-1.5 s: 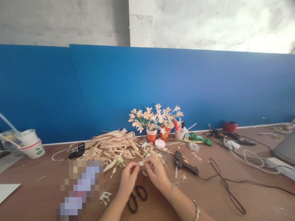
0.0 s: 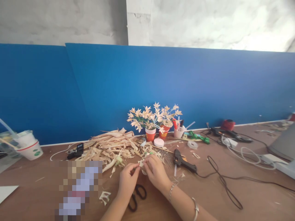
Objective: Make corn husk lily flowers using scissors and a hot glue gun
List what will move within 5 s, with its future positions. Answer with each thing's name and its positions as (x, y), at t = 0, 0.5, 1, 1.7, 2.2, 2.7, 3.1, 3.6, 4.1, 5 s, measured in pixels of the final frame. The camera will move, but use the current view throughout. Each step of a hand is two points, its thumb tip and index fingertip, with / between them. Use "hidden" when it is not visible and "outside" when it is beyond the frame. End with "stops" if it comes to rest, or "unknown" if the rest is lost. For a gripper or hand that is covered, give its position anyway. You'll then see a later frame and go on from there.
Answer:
black hot glue gun: (181, 161) (181, 161) (181, 161) (181, 161) (181, 161) (181, 161) (179, 159) (176, 149) (171, 146) (153, 156)
left hand: (139, 167)/(141, 166) (139, 167)/(142, 167) (139, 167)/(142, 167) (142, 168)/(143, 167) (140, 169)/(140, 169) (138, 166)/(139, 167) (138, 164)/(137, 166) (138, 163)/(136, 165) (139, 164)/(138, 166) (143, 168)/(142, 172)
right hand: (146, 163)/(144, 165) (147, 163)/(144, 164) (147, 162)/(145, 165) (145, 160)/(147, 167) (144, 160)/(148, 167) (151, 155)/(152, 161) (187, 164)/(184, 157) (176, 153)/(176, 150) (165, 149)/(165, 147) (145, 166)/(146, 164)

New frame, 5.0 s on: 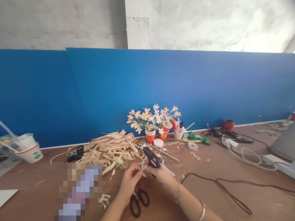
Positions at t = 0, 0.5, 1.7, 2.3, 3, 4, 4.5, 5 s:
black hot glue gun: (153, 158) (149, 170) (147, 172) (147, 172) (151, 166) (174, 155) (188, 151) (187, 154)
small corn husk flower: (142, 168) (134, 161) (135, 164) (135, 164) (137, 164) (132, 162) stops
left hand: (143, 170)/(143, 174) (135, 164)/(134, 165) (134, 164)/(134, 165) (134, 164)/(134, 165) (138, 167)/(138, 169) (134, 164)/(133, 165) stops
right hand: (146, 168)/(146, 165) (146, 173)/(146, 174) (147, 175)/(146, 178) (147, 176)/(146, 178) (151, 169)/(152, 170) (179, 162)/(177, 155) (191, 157)/(189, 151) unknown

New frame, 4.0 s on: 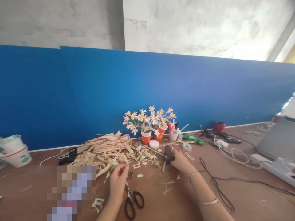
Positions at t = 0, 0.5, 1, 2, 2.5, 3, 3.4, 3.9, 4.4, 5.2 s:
black hot glue gun: (169, 155) (182, 152) (181, 154) (177, 161) stops
corn husk petal: (140, 176) (140, 176) (140, 176) (137, 168) (136, 165) (133, 166) (134, 165) hidden hidden hidden
left hand: (129, 166)/(128, 167) (129, 166)/(128, 167) (129, 166)/(128, 167) (130, 166)/(129, 167) (130, 166)/(130, 168) (132, 167)/(133, 170) stops
right hand: (174, 162)/(172, 156) (186, 158)/(184, 152) unknown

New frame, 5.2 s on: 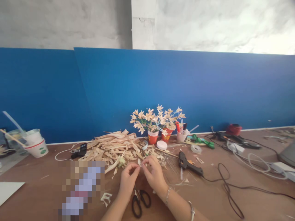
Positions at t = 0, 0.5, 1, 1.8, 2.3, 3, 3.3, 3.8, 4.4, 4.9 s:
small corn husk flower: (139, 163) (139, 164) (140, 166) (140, 165) (140, 165) (140, 166) (139, 166) (142, 168) (139, 164) (141, 163)

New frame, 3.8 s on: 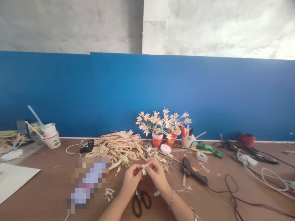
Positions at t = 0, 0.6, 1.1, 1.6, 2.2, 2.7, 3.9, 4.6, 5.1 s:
left hand: (145, 170)/(144, 169) (142, 167)/(140, 167) (143, 169)/(141, 167) (144, 170)/(144, 167) (143, 170)/(144, 171) (142, 170)/(144, 170) (145, 174)/(147, 175) (143, 171)/(145, 172) (143, 171)/(144, 172)

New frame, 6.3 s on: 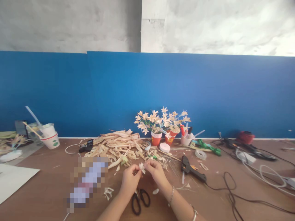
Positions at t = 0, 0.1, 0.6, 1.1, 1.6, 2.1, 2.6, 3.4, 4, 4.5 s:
black hot glue gun: (188, 168) (188, 168) (188, 168) (188, 168) (184, 166) (188, 162) (189, 162) (154, 179) stops
small corn husk flower: (142, 168) (142, 168) (141, 165) stops
right hand: (144, 164)/(146, 169) (145, 164)/(146, 168) (146, 161)/(146, 166) (145, 164)/(146, 169) (183, 163)/(182, 160) (192, 167)/(191, 163) (189, 165)/(189, 163) (154, 181)/(157, 179) stops

